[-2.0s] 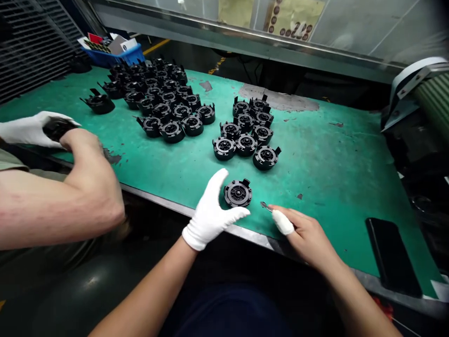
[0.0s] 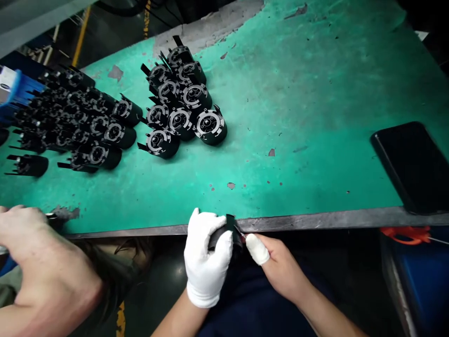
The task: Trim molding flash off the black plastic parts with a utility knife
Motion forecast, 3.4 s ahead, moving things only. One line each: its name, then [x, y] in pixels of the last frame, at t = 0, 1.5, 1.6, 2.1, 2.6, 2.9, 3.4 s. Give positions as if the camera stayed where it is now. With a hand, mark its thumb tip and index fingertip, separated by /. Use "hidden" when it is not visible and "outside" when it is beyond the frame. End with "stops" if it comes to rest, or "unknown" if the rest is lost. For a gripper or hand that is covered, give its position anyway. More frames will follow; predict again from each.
round black plastic part: [224, 234] [227, 250] [226, 246] [222, 240] [226, 243] [225, 245] [223, 241]
left hand: [225, 233]/[224, 221] [234, 244]/[222, 227] [234, 243]/[222, 228] [231, 244]/[221, 231] [233, 242]/[224, 235] stops
right hand: [248, 240]/[251, 259] [251, 247]/[235, 248] [247, 244]/[231, 247] [242, 238]/[237, 253] [244, 239]/[247, 258] [246, 241]/[244, 258] [244, 239]/[238, 253]

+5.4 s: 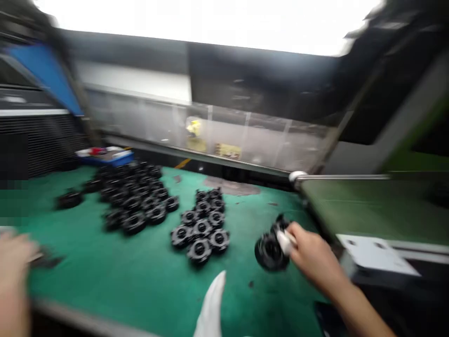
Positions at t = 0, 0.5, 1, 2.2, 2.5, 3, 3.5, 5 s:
utility knife: [290, 237] hidden hidden [270, 318] [244, 323] [260, 307] [237, 303] [239, 317]
round black plastic part: hidden [138, 262] [134, 239] stops
round black plastic part: [272, 250] hidden hidden [221, 305] [221, 305] [213, 307] [211, 304] [220, 310]

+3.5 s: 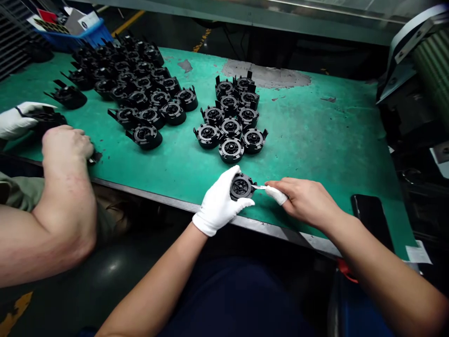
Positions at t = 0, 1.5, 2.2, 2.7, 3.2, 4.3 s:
utility knife: [265, 188] [266, 196] [267, 198] [286, 202] [266, 198] [271, 208]
round black plastic part: [241, 187] [251, 192] [254, 193] [253, 201] stops
left hand: [255, 203]/[239, 167] [266, 205]/[256, 172] [268, 208]/[255, 172] [264, 229]/[266, 175] [275, 216]/[255, 176] [277, 218]/[256, 177]
right hand: [279, 190]/[268, 183] [282, 208]/[269, 195] [285, 213]/[271, 200] [299, 212]/[284, 199] [280, 208]/[270, 199] [283, 220]/[274, 220]

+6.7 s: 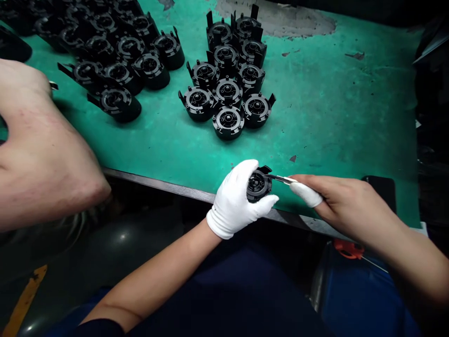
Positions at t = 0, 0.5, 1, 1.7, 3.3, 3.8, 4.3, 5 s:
utility knife: [288, 181] [279, 179] [277, 197] [284, 189] hidden [273, 189] [267, 206] [270, 198]
round black plastic part: [257, 185] [257, 187] [259, 185] [259, 187] [244, 188] [249, 189] stops
left hand: [277, 201]/[258, 164] [278, 201]/[258, 164] [279, 202]/[258, 165] [273, 219]/[249, 168] [252, 226]/[237, 195] [268, 209]/[246, 163] [270, 211]/[247, 168] [271, 209]/[248, 171]
right hand: [303, 194]/[285, 184] [303, 189]/[284, 181] [294, 207]/[280, 197] [295, 199]/[282, 185] unknown

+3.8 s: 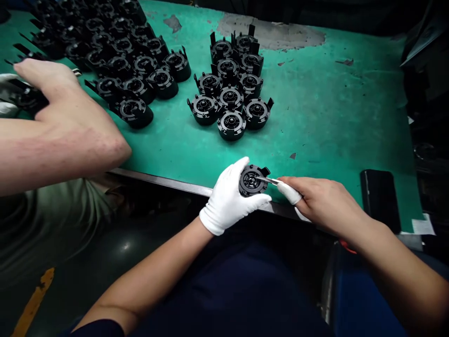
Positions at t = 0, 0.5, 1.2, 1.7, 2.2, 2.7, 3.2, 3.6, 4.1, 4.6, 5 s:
utility knife: [275, 183] [271, 199] [273, 190] [270, 183] [272, 178] [277, 189] [280, 192] [274, 191] [285, 192] [274, 203] [272, 200]
left hand: [271, 200]/[250, 158] [273, 201]/[250, 162] [274, 199]/[252, 165] [274, 199]/[251, 164] [276, 196]/[253, 169] [278, 195]/[253, 172] [264, 203]/[259, 165] [264, 205]/[261, 165] [271, 208]/[260, 169] [276, 209]/[258, 171] [277, 210]/[259, 173]
right hand: [288, 192]/[276, 183] [282, 209]/[270, 197] [283, 200]/[271, 188] [281, 192]/[274, 182] [282, 186]/[276, 178] [289, 200]/[281, 190] [293, 198]/[281, 192] [288, 195]/[275, 189] [293, 203]/[282, 193] [290, 217]/[273, 204] [289, 215]/[272, 199]

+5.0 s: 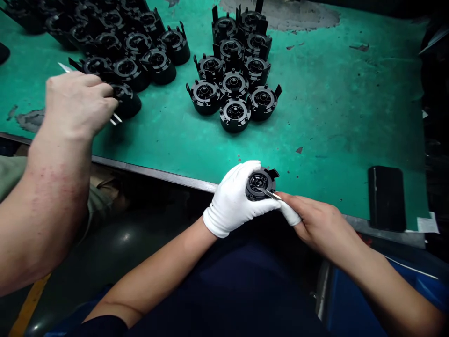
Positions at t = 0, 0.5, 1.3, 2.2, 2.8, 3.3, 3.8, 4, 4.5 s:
utility knife: [275, 197] [275, 198] [287, 188] [264, 177] [263, 180] [269, 177] [265, 191] [264, 190] [261, 189]
round black plastic part: [260, 184] [260, 185] [242, 174] [243, 175] stops
left hand: [282, 208]/[264, 168] [280, 206]/[263, 167] [255, 195]/[241, 145] [260, 190]/[243, 152] [262, 185]/[242, 154] [261, 190]/[243, 151] [256, 196]/[252, 149] [255, 197]/[255, 149] [256, 198]/[260, 151]
right hand: [293, 212]/[275, 195] [295, 215]/[275, 197] [303, 199]/[284, 187] [275, 188]/[268, 177] [271, 187]/[267, 175] [276, 188]/[270, 178] [287, 204]/[263, 188] [286, 203]/[262, 188] [283, 196]/[260, 190]

